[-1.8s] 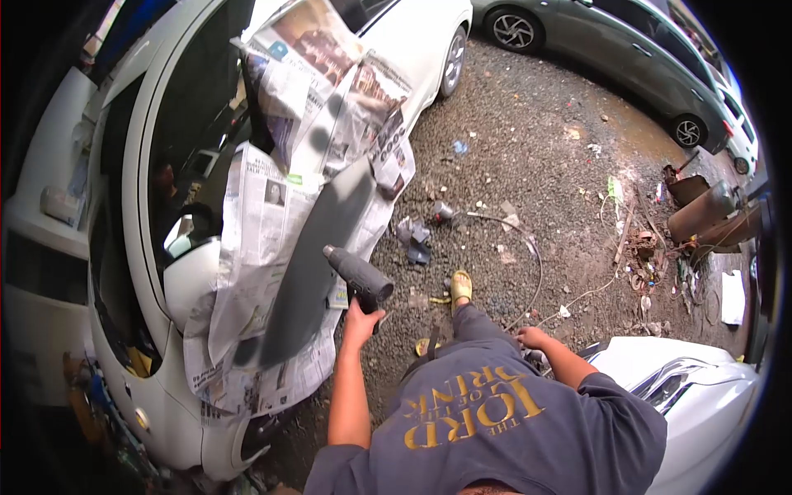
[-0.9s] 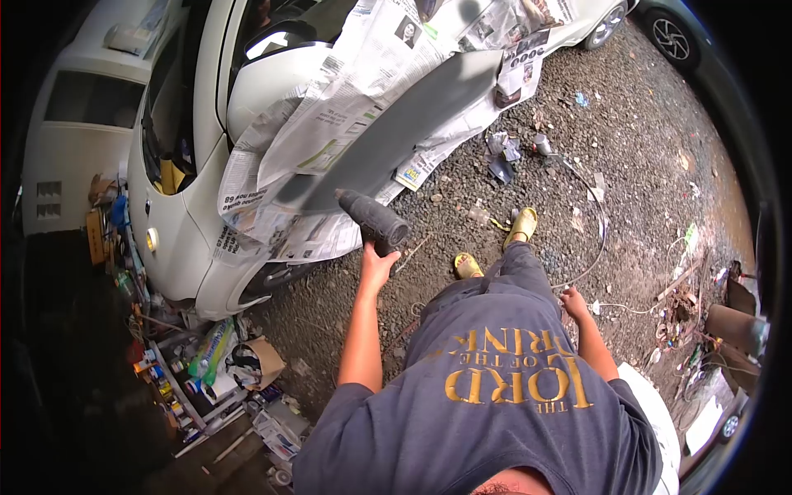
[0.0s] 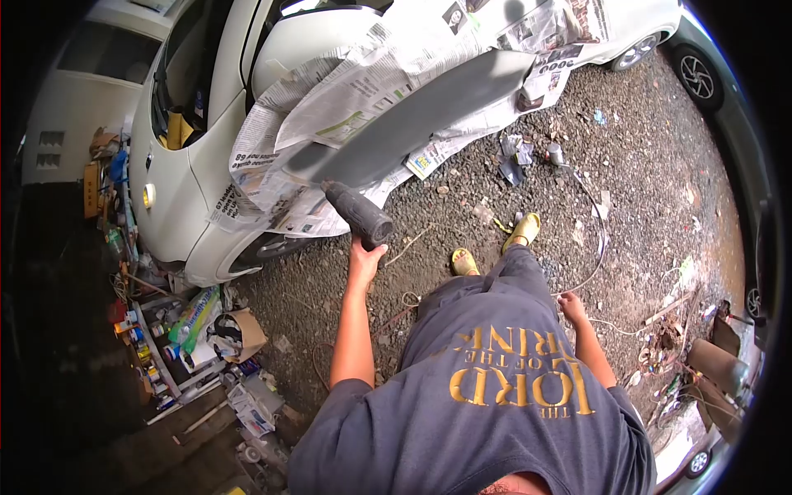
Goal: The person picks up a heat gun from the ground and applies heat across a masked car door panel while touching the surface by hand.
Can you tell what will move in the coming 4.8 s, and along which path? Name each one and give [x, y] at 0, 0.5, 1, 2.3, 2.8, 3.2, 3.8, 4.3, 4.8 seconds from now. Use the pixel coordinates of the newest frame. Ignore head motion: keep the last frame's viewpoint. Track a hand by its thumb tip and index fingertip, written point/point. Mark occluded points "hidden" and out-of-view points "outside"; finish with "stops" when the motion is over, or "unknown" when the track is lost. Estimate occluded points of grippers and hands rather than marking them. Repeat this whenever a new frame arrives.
dark gray heat gun: [360, 215] [375, 216] [389, 219] [448, 180] [427, 197] [409, 204] [412, 189] [466, 156] [518, 137]
left hand: [385, 246]/[374, 229] [382, 249]/[373, 231] [385, 245]/[378, 225] [440, 205]/[439, 193] [423, 221]/[420, 210] [410, 231]/[405, 218] [413, 220]/[408, 204] [463, 186]/[460, 169] [513, 164]/[511, 150]
right hand: [558, 299]/[560, 296] [560, 309]/[562, 307] [513, 297]/[526, 291] [517, 297]/[528, 296] [517, 299]/[527, 297] [536, 294]/[542, 291] [566, 321]/[571, 320] [606, 284]/[609, 283] [621, 288]/[623, 290]

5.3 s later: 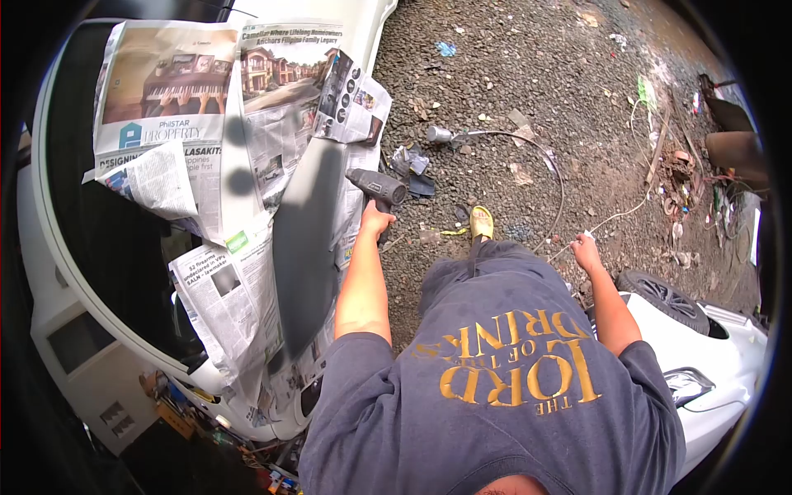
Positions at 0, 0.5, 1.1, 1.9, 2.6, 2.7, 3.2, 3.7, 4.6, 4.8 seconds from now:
dark gray heat gun: [380, 187] [364, 222] [352, 294] [336, 360] [337, 308] [340, 299] [344, 272] [326, 301] [323, 369] [323, 374]
left hand: [395, 220]/[385, 203] [388, 248]/[375, 234] [377, 314]/[363, 301] [362, 369]/[350, 362] [364, 330]/[348, 316] [366, 323]/[350, 308] [370, 302]/[350, 282] [361, 325]/[339, 306] [350, 376]/[338, 368] [349, 379]/[337, 372]
right hand: [571, 243]/[577, 237] [555, 224]/[560, 217] [535, 264]/[539, 256] [512, 286]/[517, 275] [527, 293]/[532, 286] [528, 294]/[533, 288] [538, 295]/[543, 288] [533, 291]/[540, 281] [511, 290]/[518, 275] [510, 287]/[515, 273]

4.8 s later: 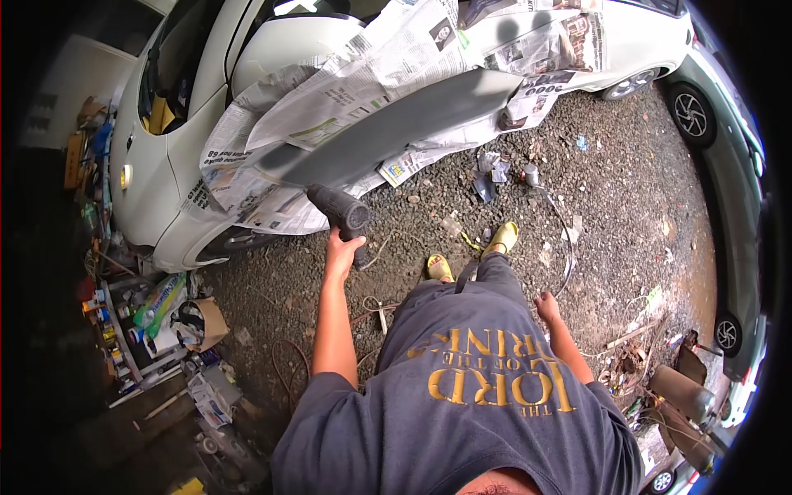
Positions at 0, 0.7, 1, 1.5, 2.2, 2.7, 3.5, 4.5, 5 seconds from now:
dark gray heat gun: [340, 209] [411, 169] [462, 147] [509, 147] [413, 179] [351, 208] [428, 165] [465, 156] [380, 194]
left hand: [364, 240]/[354, 222] [424, 210]/[416, 185] [468, 191]/[461, 164] [504, 189]/[502, 158] [425, 219]/[417, 194] [371, 239]/[361, 221] [437, 207]/[431, 182] [468, 199]/[462, 174] [396, 232]/[387, 211]
right hand: [534, 299]/[542, 294] [541, 310]/[547, 306] [544, 321]/[551, 320] [544, 325]/[550, 323] [537, 317]/[544, 314] [533, 306]/[539, 301] [537, 314]/[541, 314] [543, 320]/[546, 319] [536, 311]/[542, 310]

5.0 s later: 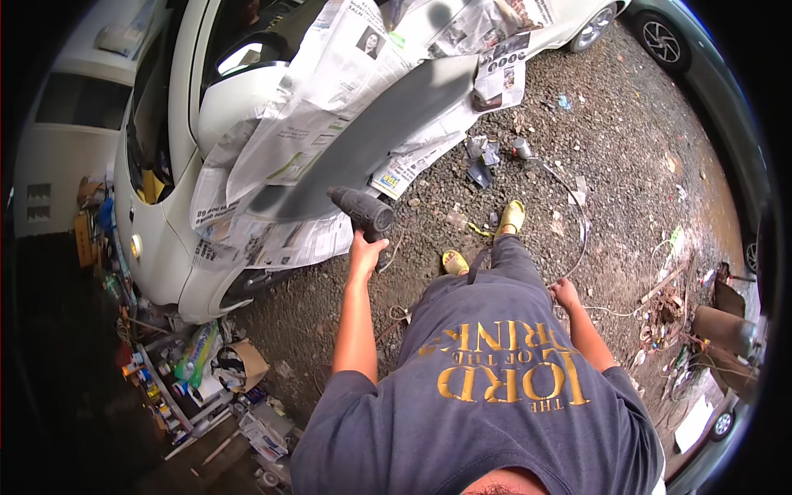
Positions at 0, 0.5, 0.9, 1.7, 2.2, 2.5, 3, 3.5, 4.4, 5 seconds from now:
dark gray heat gun: [363, 210] [350, 224] [405, 165] [436, 149] [373, 203] [352, 229] [354, 233] [373, 223] [443, 163] [486, 138]
left hand: [386, 242]/[374, 224] [374, 252]/[360, 235] [420, 205]/[410, 181] [444, 190]/[435, 168] [390, 238]/[380, 221] [366, 260]/[356, 245] [362, 262]/[356, 249] [379, 252]/[368, 239] [451, 195]/[436, 177] [487, 167]/[479, 151]
right hand: [552, 285]/[558, 283] [547, 280]/[552, 277] [555, 295]/[560, 292] [557, 300]/[562, 296] [551, 295]/[556, 291] [546, 290]/[551, 287] [551, 300]/[557, 295] [541, 291]/[546, 288] [570, 267]/[572, 268] [596, 256]/[597, 258]

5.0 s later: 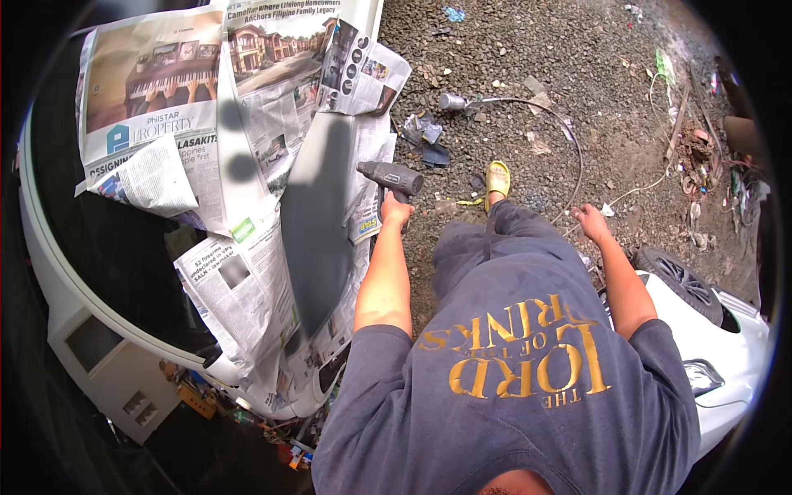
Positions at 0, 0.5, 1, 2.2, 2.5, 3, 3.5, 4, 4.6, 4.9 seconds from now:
dark gray heat gun: [394, 178] [391, 150] [381, 191] [361, 258] [354, 287] [352, 286] [348, 308] [350, 345] [350, 308] [352, 288]
left hand: [414, 209]/[397, 195] [414, 181]/[402, 168] [411, 213]/[396, 203] [398, 288]/[378, 269] [387, 301]/[368, 288] [390, 305]/[370, 289] [386, 325]/[364, 309] [379, 350]/[365, 344] [389, 317]/[371, 305] [396, 304]/[377, 286]
right hand: [576, 214]/[580, 209] [576, 210]/[580, 206] [563, 221]/[568, 215] [551, 285]/[558, 277] [551, 285]/[557, 275] [549, 290]/[554, 282] [548, 280]/[553, 273] [536, 275]/[541, 266] [433, 324]/[425, 302] [388, 322]/[372, 298]

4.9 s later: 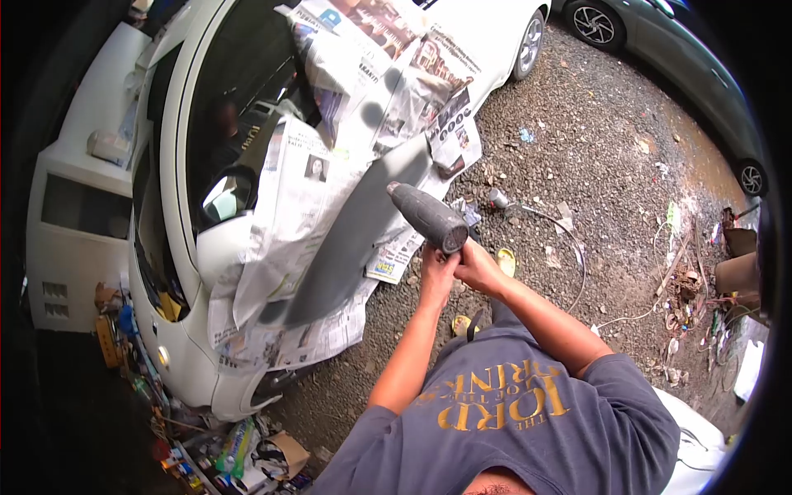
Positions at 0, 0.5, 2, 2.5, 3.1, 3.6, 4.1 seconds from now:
dark gray heat gun: [431, 219] [434, 150] [441, 129] [459, 102] [453, 111] [443, 182] [429, 217]
left hand: [459, 251]/[446, 234] [448, 229]/[444, 224] [457, 305]/[455, 308] [456, 308]/[453, 312] [457, 306]/[454, 311] [437, 297]/[444, 307] [354, 293]/[353, 299]
right hand: [447, 263]/[444, 234] [456, 185]/[449, 170] [465, 152]/[457, 142] [466, 133]/[466, 128] [466, 142]/[463, 133] [470, 197]/[459, 188] [441, 251]/[440, 239]

